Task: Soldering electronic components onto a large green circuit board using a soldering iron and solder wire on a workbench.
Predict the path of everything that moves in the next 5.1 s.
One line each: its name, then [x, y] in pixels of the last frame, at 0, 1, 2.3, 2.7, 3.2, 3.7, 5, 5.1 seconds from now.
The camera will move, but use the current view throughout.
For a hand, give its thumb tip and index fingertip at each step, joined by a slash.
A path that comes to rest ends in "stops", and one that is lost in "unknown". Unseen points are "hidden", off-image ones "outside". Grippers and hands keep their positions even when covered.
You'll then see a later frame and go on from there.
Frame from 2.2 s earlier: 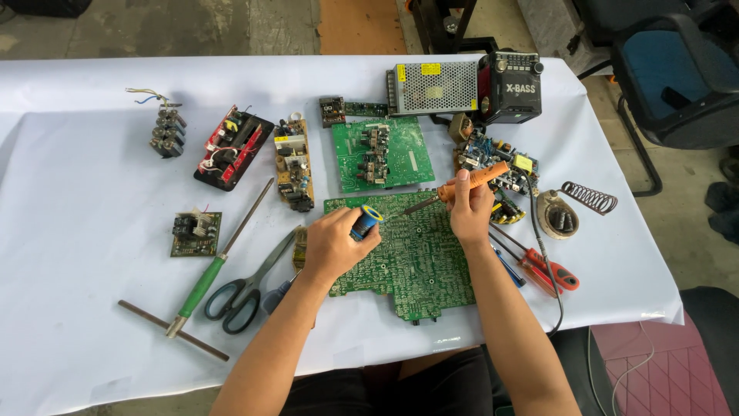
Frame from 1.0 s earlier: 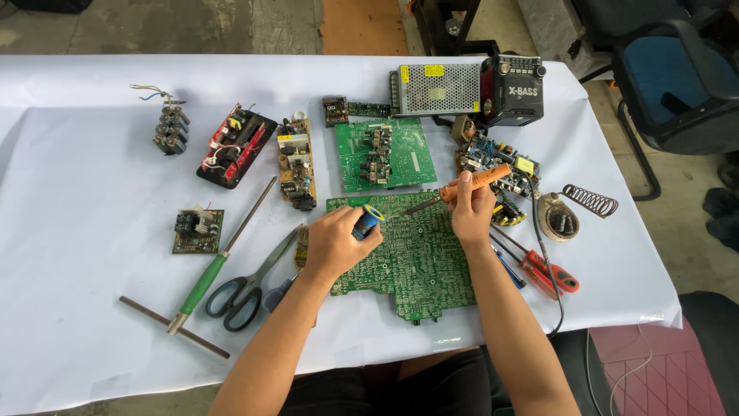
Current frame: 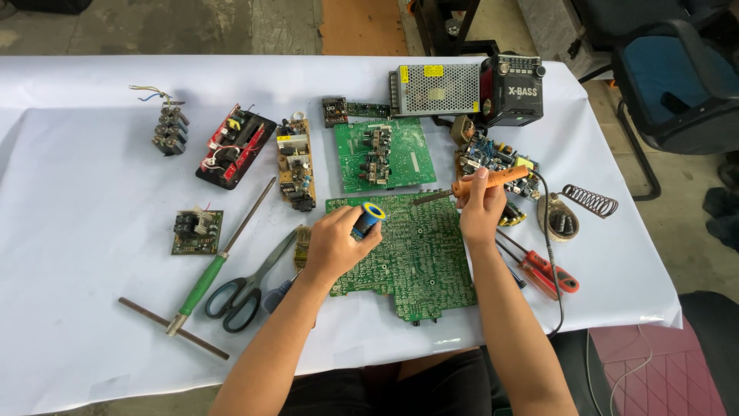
orange soldering iron: [476, 185] [463, 186] [462, 187] [462, 186] [460, 187] stops
right hand: [487, 171]/[463, 181] [470, 173]/[451, 188] [468, 172]/[450, 187] [469, 174]/[449, 188] stops

